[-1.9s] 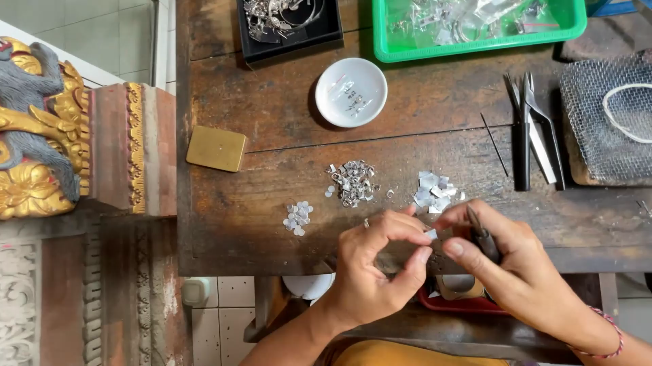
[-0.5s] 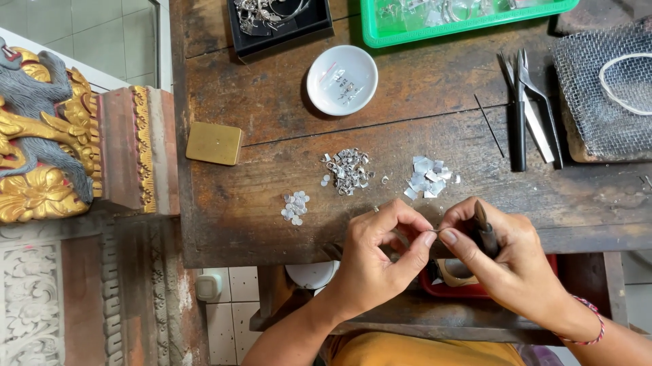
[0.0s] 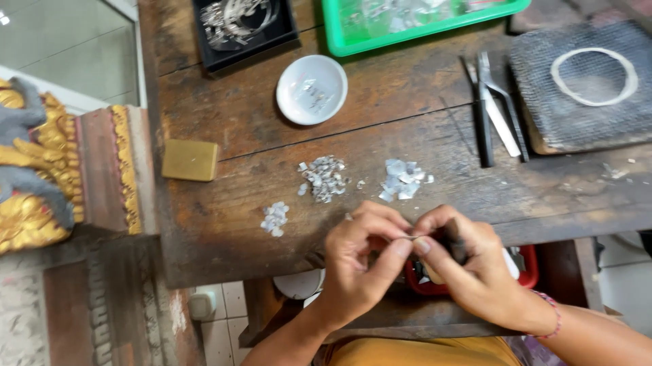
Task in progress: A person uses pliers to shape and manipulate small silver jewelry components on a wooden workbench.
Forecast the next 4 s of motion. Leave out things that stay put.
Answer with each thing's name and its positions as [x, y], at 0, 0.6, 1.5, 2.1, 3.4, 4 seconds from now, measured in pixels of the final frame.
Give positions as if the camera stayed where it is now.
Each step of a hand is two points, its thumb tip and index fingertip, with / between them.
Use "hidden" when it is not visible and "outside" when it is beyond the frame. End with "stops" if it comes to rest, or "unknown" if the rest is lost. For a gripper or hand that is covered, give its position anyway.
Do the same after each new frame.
black-handled cutting pliers: [455, 245] [454, 225] [617, 198] [621, 201] [570, 209] [564, 218]
small silver sheet piece: [412, 238] [309, 212] [322, 221] [325, 223] stops
left hand: [408, 243]/[405, 246] [305, 218]/[307, 220] [317, 223]/[314, 223] [324, 228]/[317, 223] [328, 224]/[321, 222] [327, 222]/[322, 221]
right hand: [421, 242]/[420, 240] [423, 229]/[414, 241] [597, 195]/[597, 170] [630, 220]/[615, 175] [579, 222]/[555, 184] [578, 229]/[550, 195]

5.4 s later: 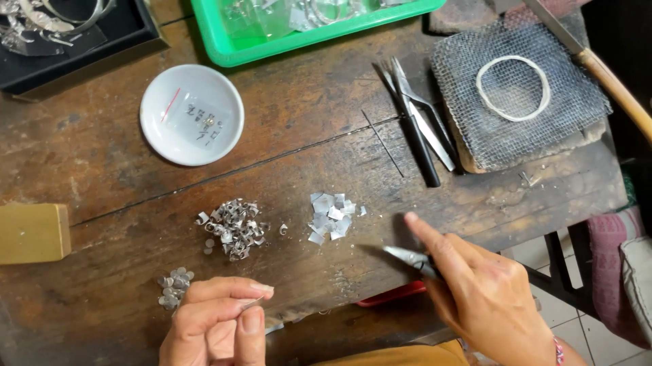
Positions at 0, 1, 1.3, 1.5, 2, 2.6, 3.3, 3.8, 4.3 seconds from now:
black-handled cutting pliers: [425, 265] [423, 261] [456, 263] [485, 265] [433, 243] [360, 301] [355, 308] [358, 314] [348, 313]
small silver sheet piece: [253, 303] [252, 303] [245, 295] [240, 304] [229, 289] [280, 322] [304, 332] [314, 322] [307, 318]
left hand: [251, 308]/[244, 311] [253, 310]/[250, 312] [242, 299]/[236, 305] [237, 308]/[233, 310] [233, 301]/[225, 281] [284, 327]/[279, 313] [303, 337]/[302, 320] [310, 342]/[310, 342] [306, 324]/[298, 343]
right hand: [432, 266]/[415, 218] [434, 267]/[415, 221] [540, 300]/[536, 284] [446, 252]/[458, 275] [402, 261]/[395, 263] [343, 335]/[342, 326] [337, 337]/[332, 329] [338, 335]/[332, 327] [330, 342]/[326, 331]

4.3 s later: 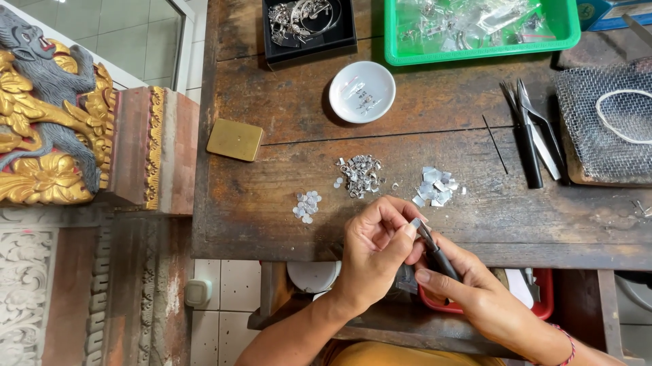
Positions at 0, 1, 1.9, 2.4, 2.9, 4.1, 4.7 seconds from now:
black-handled cutting pliers: [436, 255] [439, 261] [453, 251] [438, 260] [439, 266] stops
small silver sheet piece: [416, 223] [418, 229] [445, 219] [425, 225] [425, 230] [423, 231] [427, 224]
left hand: [414, 227]/[403, 240] [417, 231]/[403, 242] [443, 220]/[429, 231] [422, 224]/[409, 232] [420, 231]/[409, 238] [429, 235]/[412, 243] [431, 226]/[418, 235]
right hand: [416, 272]/[413, 266] [423, 285]/[426, 280] [430, 272]/[433, 265] [416, 282]/[418, 275] [418, 290]/[416, 279] [417, 287]/[414, 277] [421, 284]/[420, 276]

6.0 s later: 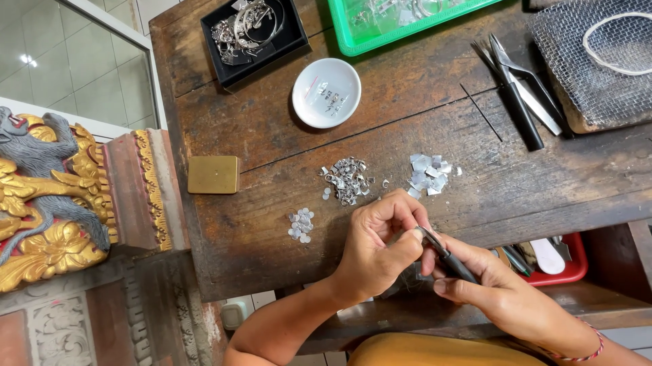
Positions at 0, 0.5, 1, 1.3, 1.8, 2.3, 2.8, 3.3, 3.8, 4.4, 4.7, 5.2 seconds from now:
right hand: [435, 287]/[427, 280] [437, 287]/[430, 279] [430, 277]/[426, 276] [433, 280]/[429, 280] [439, 290]/[436, 284] [433, 272]/[429, 271] [435, 282]/[426, 278] [436, 284]/[432, 282] [438, 283]/[437, 280] [434, 274]/[430, 274] stops

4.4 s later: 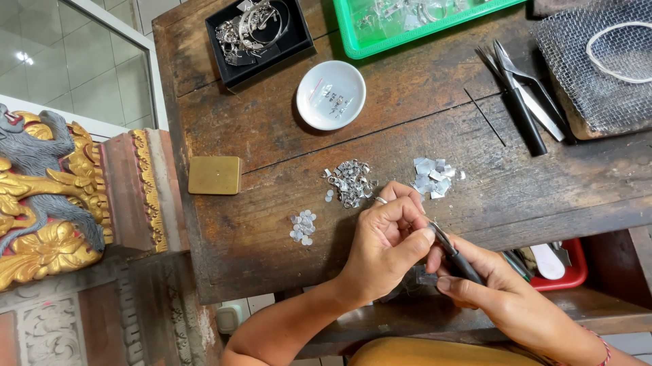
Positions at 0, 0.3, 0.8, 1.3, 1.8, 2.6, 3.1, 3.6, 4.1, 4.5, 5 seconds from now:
black-handled cutting pliers: [456, 258] [456, 259] [455, 259] [458, 258] [454, 263] [451, 266] [453, 267] stops
right hand: [437, 278]/[433, 278] [439, 284]/[438, 280] [437, 282]/[432, 279] [440, 282]/[439, 277] [433, 283]/[428, 281] [433, 286]/[427, 283] [439, 295]/[439, 289] [436, 282]/[432, 282] [436, 289]/[427, 282] stops

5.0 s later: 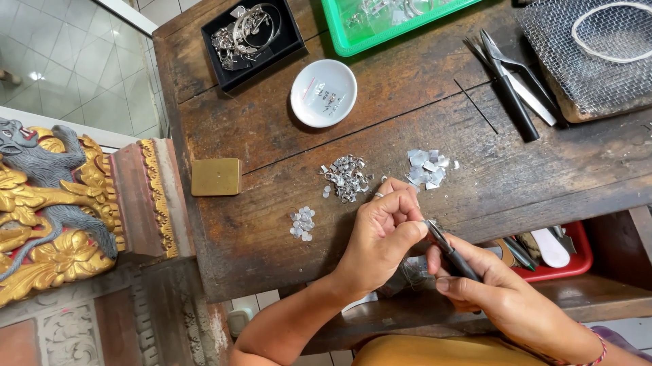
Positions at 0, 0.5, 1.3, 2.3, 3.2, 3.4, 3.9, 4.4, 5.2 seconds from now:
black-handled cutting pliers: [452, 256] [450, 258] [452, 260] [451, 254] [451, 259] [453, 261] [450, 270] [456, 250] [449, 255]
left hand: [424, 224]/[416, 232] [417, 228]/[410, 238] [419, 230]/[411, 239] [420, 228]/[416, 234] [416, 233]/[411, 238] [415, 234]/[410, 239] [422, 228]/[409, 249] [425, 222]/[421, 229] [416, 229]/[408, 238]
right hand: [433, 280]/[434, 276] [435, 282]/[424, 275] [438, 287]/[432, 283] [431, 273]/[427, 272] [442, 291]/[434, 283] [444, 293]/[440, 286] [440, 288]/[425, 284] [437, 271]/[437, 267] [434, 282]/[427, 274]

